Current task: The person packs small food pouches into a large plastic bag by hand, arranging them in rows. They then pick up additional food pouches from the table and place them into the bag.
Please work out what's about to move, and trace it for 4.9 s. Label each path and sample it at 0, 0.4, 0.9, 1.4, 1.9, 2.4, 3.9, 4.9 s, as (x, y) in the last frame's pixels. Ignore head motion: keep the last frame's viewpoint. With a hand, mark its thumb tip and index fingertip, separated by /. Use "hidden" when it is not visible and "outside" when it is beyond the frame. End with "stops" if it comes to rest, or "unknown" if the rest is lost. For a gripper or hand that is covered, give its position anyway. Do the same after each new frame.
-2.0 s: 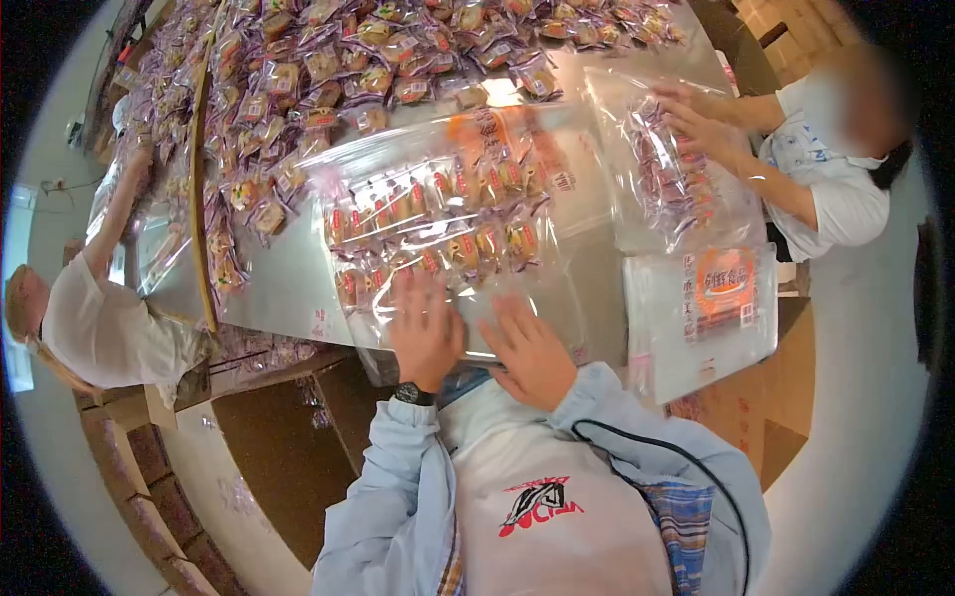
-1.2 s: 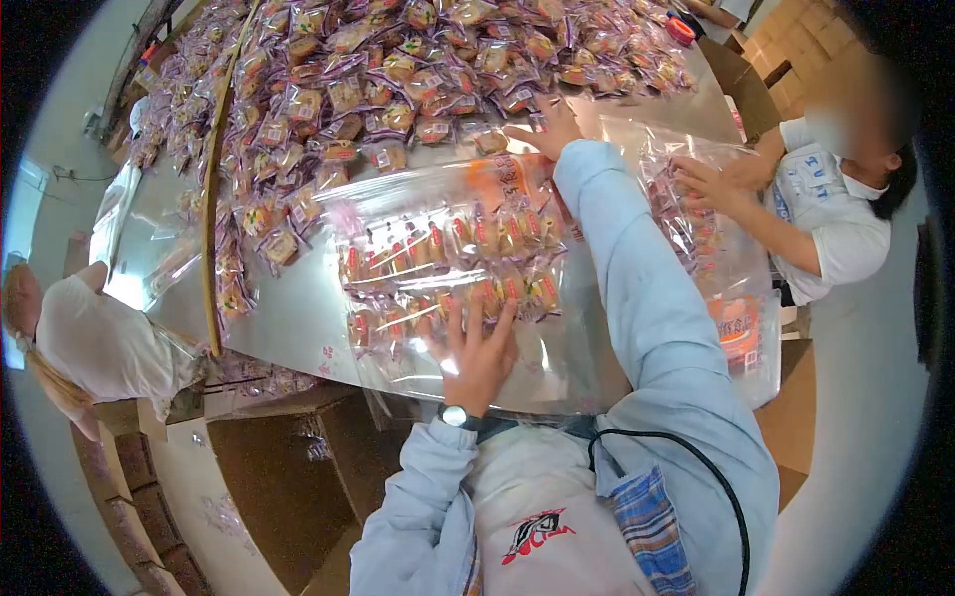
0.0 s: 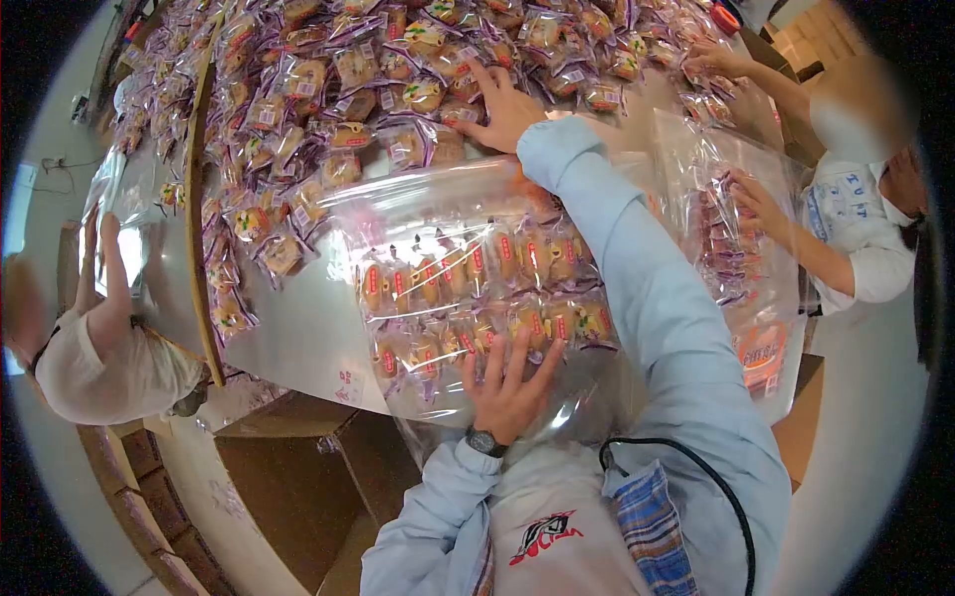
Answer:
large clear plastic bag with orange label: (480, 298) (484, 304) (494, 297) (525, 315) (527, 318) (526, 310) (531, 298) (510, 328)
purple-edged wrapped cake pouch: hidden (500, 86) (685, 376) (579, 450) (581, 428) (588, 359) (581, 321) (568, 328)
purple-edged wrapped cake pouch: hidden hidden (702, 454) (614, 484) (578, 497) (574, 430) (609, 389) (595, 436)
left hand: (544, 371)/(556, 342) (546, 366)/(556, 340) (544, 365)/(554, 337) (549, 375)/(561, 345) (543, 365)/(566, 354) (551, 361)/(575, 336) (575, 351)/(599, 320) (569, 354)/(602, 322)
right hand: (458, 121)/(468, 56) (495, 96)/(487, 75) (702, 417)/(715, 351) (592, 474)/(596, 444) (580, 445)/(585, 411) (575, 381)/(593, 355) (578, 370)/(604, 324) (586, 442)/(598, 419)

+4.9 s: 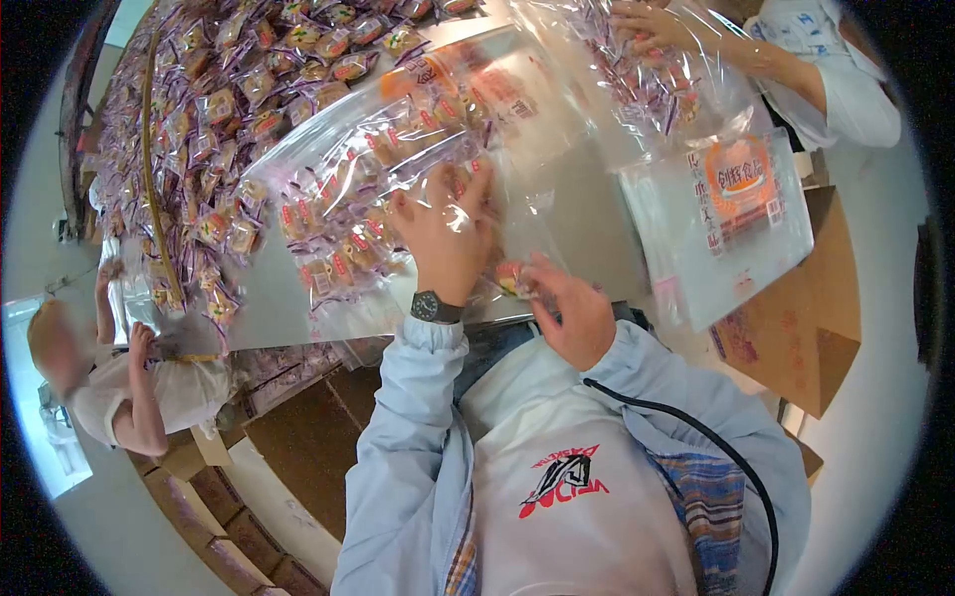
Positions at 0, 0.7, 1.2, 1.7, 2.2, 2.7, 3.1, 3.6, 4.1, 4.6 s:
purple-edged wrapped cake pouch: (515, 279) (501, 247) (504, 212) (498, 205) (513, 193) (504, 178) (497, 175) (501, 182) (493, 186) (495, 187)
left hand: (477, 214)/(485, 165) (470, 212)/(477, 167) (481, 214)/(477, 174) (502, 251)/(492, 190) (499, 236)/(484, 174) (501, 212)/(490, 152) (500, 212)/(487, 153) (507, 222)/(497, 157) (494, 208)/(485, 166) (498, 228)/(500, 171)
right hand: (541, 306)/(531, 269) (517, 286)/(496, 256) (530, 235)/(513, 210) (531, 254)/(504, 205) (544, 241)/(543, 241) (542, 201)/(539, 173) (545, 214)/(542, 200) (547, 223)/(542, 208) (547, 238)/(538, 227) (552, 243)/(542, 226)

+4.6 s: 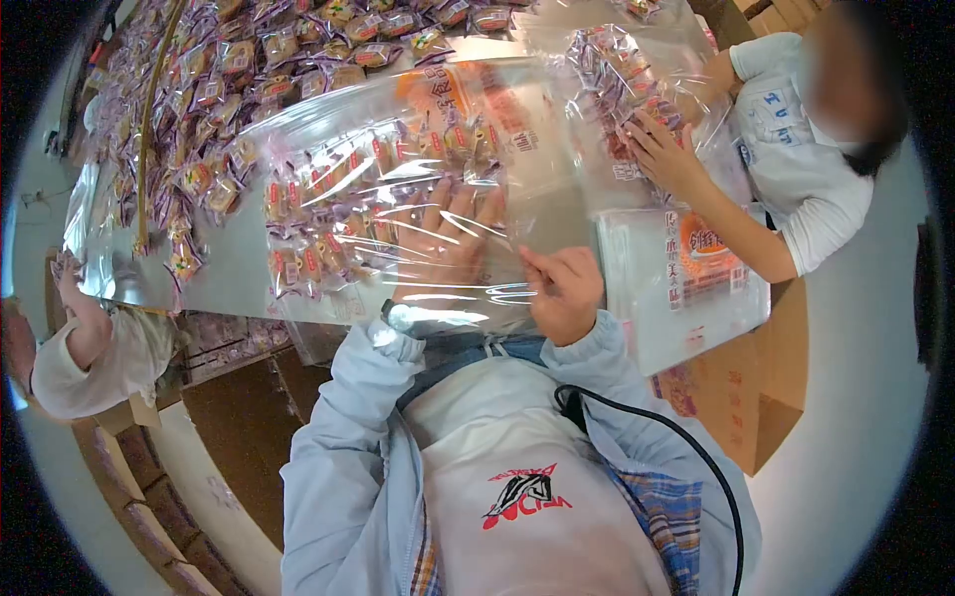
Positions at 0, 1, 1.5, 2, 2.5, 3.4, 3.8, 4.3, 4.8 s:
purple-edged wrapped cake pouch: (492, 206) (483, 182) stops
left hand: (479, 245)/(495, 192) (444, 271)/(439, 214) (432, 271)/(444, 217) (422, 250)/(428, 217) (420, 254)/(427, 216) (339, 328)/(310, 324) (325, 333)/(313, 316) (332, 340)/(319, 320) (338, 346)/(325, 325)
right hand: (528, 269)/(523, 251) (526, 279)/(532, 260) (457, 337)/(451, 282) (467, 256)/(459, 209) (447, 261)/(435, 217) (415, 288)/(393, 240) (348, 275)/(321, 258) (350, 269)/(319, 250) (368, 274)/(349, 244)

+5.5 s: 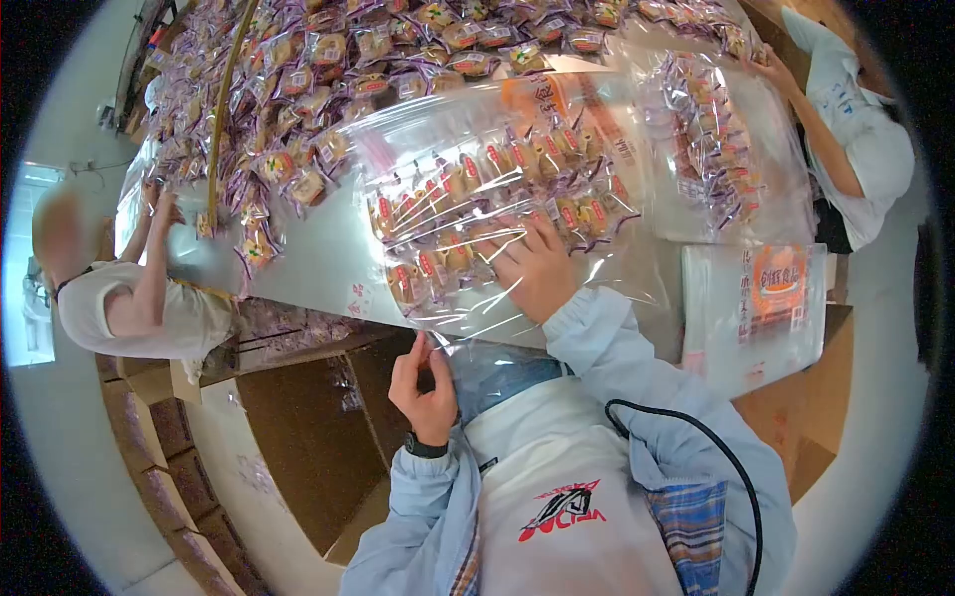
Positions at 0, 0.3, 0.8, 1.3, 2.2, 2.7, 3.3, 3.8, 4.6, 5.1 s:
left hand: (433, 353)/(422, 331) (432, 352)/(420, 332) (433, 356)/(421, 337) (444, 359)/(432, 354) (492, 284)/(488, 238) (504, 287)/(495, 236) (554, 255)/(541, 225) (553, 249)/(537, 223) (520, 313)/(519, 289) (480, 307)/(455, 274)
right hand: (496, 265)/(484, 245) (484, 278)/(469, 248) (439, 297)/(421, 278) (434, 301)/(406, 274) (518, 260)/(508, 234) (549, 277)/(543, 235) (575, 344)/(561, 323) (574, 294)/(586, 238) (583, 324)/(577, 285) (570, 303)/(566, 282)

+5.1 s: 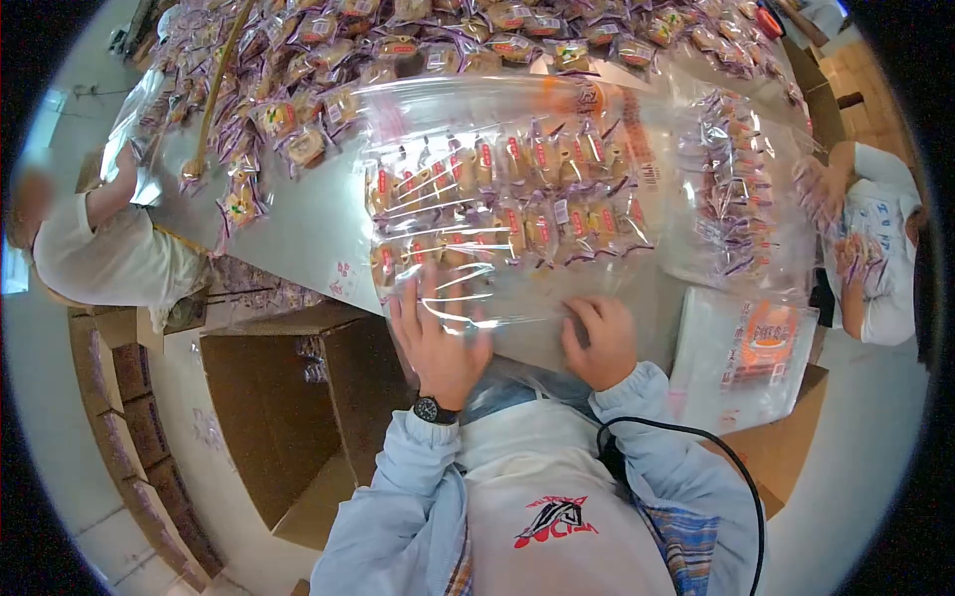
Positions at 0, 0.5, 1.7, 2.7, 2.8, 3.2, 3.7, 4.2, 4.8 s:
left hand: (476, 314)/(457, 275) (473, 305)/(452, 258) (482, 306)/(467, 248) (524, 298)/(516, 246) (529, 288)/(525, 239) (515, 282)/(511, 241) (514, 278)/(516, 244) (518, 278)/(521, 251) (519, 287)/(519, 244)
right hand: (569, 325)/(569, 303) (567, 318)/(569, 299) (668, 83)/(669, 46) (548, 64)/(562, 18) (546, 62)/(561, 19) (555, 63)/(561, 13) (568, 43)/(557, 0) (573, 15)/outside (612, 41)/(617, 21)

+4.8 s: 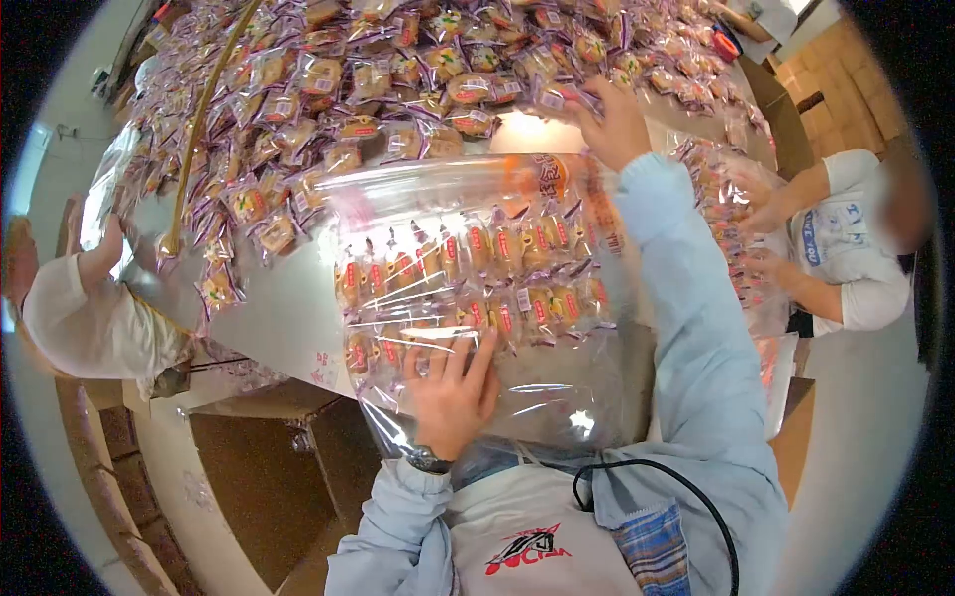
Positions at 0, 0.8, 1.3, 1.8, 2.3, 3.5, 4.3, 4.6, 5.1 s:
large clear plastic bag with orange label: (470, 295) (472, 317) (468, 315) (469, 307) (470, 306) (477, 305) (465, 304) stops
purple-edged wrapped cake pouches: (567, 98) (523, 454) (539, 378) (505, 367) (501, 347) (499, 340) (492, 348) (503, 357) (516, 370)
left hand: (490, 373)/(487, 335) (466, 380)/(467, 333) (491, 392)/(481, 349) (484, 375)/(477, 356) (476, 364)/(468, 351) (469, 357)/(460, 351) (463, 354)/(432, 322) (458, 359)/(440, 315) (442, 371)/(447, 327)
right hand: (572, 109)/(576, 87) (542, 464)/(534, 451) (533, 405)/(552, 361) (520, 387)/(522, 364) (513, 375)/(515, 332) (508, 365)/(516, 320) (489, 363)/(494, 320) (503, 372)/(508, 340) (511, 398)/(503, 361)

